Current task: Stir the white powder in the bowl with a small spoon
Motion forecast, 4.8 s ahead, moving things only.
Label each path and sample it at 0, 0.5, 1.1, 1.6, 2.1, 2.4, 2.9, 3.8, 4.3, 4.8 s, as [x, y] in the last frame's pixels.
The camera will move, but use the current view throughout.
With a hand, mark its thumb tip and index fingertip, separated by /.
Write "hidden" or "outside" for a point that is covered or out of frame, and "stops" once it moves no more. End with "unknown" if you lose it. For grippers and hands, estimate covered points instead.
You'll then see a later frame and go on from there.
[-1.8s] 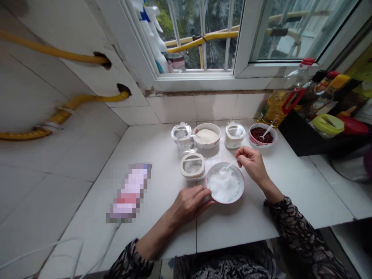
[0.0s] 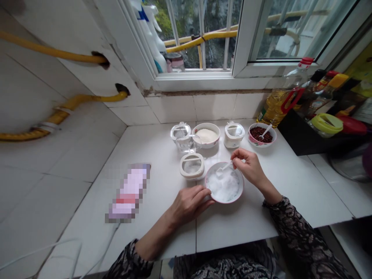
small white plastic spoon: [225, 168] [224, 167] [204, 163] [231, 165] [228, 167] [226, 168] [205, 163] [233, 171] stops
right hand: [235, 161]/[231, 163] [236, 159]/[233, 160] [216, 165]/[212, 167] [240, 159]/[237, 162] [236, 161]/[233, 164] [238, 158]/[236, 159] [217, 166]/[212, 168] [239, 162]/[238, 166] stops

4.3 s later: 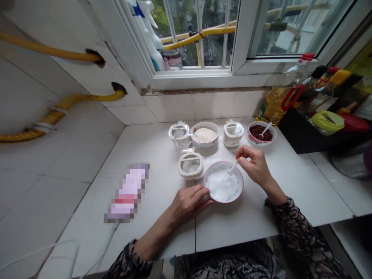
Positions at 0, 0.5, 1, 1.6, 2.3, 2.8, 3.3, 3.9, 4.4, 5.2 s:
small white plastic spoon: [233, 168] [231, 169] [230, 164] [199, 165] [232, 170] [230, 167] [229, 168] [218, 157] [216, 162] [226, 166]
right hand: [240, 159]/[238, 162] [239, 159]/[237, 163] [242, 153]/[240, 154] [215, 167]/[208, 170] [236, 161]/[235, 166] [239, 159]/[236, 163] [237, 161]/[234, 163] [230, 153]/[230, 152] [229, 160]/[225, 162] [237, 158]/[234, 160]

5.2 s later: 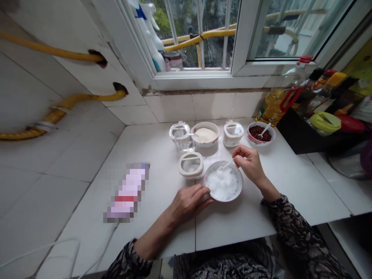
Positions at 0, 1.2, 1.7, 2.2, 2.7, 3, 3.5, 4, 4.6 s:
small white plastic spoon: [226, 165] [227, 166] [227, 166] [225, 163] [200, 167] [212, 163] [214, 165] [206, 161] [205, 160]
right hand: [237, 158]/[234, 160] [237, 158]/[234, 160] [235, 159]/[232, 162] [236, 155]/[234, 155] [215, 169]/[209, 172] [225, 163]/[223, 165] [228, 162]/[227, 163] [218, 162]/[218, 162] [219, 161]/[217, 161]

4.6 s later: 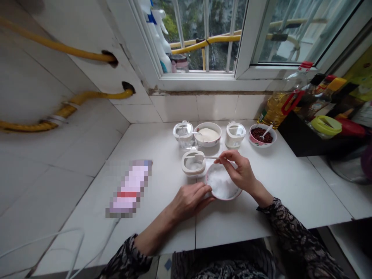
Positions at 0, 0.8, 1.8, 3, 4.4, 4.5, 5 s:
small white plastic spoon: [208, 158] [220, 160] [222, 157] [225, 166] stops
right hand: [221, 160]/[219, 160] [235, 158]/[232, 160] [234, 154]/[233, 153] [235, 159]/[231, 161] [235, 159]/[231, 163] [232, 162]/[228, 165] [235, 157]/[232, 158]

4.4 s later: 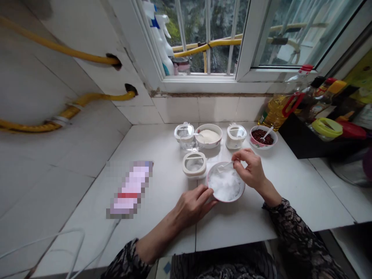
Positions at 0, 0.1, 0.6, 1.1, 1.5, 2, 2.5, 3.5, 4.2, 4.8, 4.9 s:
small white plastic spoon: [227, 165] [225, 166] [226, 167] [226, 167] [224, 160] [208, 161] [222, 169] [224, 169] stops
right hand: [236, 161]/[232, 164] [234, 163]/[230, 166] [237, 159]/[234, 160] [236, 160]/[233, 161] [235, 155]/[233, 155] [226, 164]/[218, 166] [230, 164]/[226, 169] [233, 163]/[229, 167] [236, 160]/[232, 162] [233, 162]/[229, 165] [235, 160]/[232, 162]

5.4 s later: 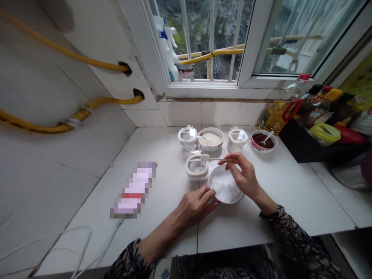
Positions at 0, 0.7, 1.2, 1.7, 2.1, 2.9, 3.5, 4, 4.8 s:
small white plastic spoon: [213, 159] [226, 171] [229, 169] [228, 170] [228, 168] [225, 164] [230, 169] [229, 167] [208, 166]
right hand: [227, 162]/[224, 161] [234, 167]/[230, 170] [239, 162]/[235, 164] [236, 164]/[233, 166] [239, 160]/[236, 161] [238, 160]/[232, 162] [241, 162]/[238, 164] [240, 160]/[237, 161] [225, 168]/[217, 171]

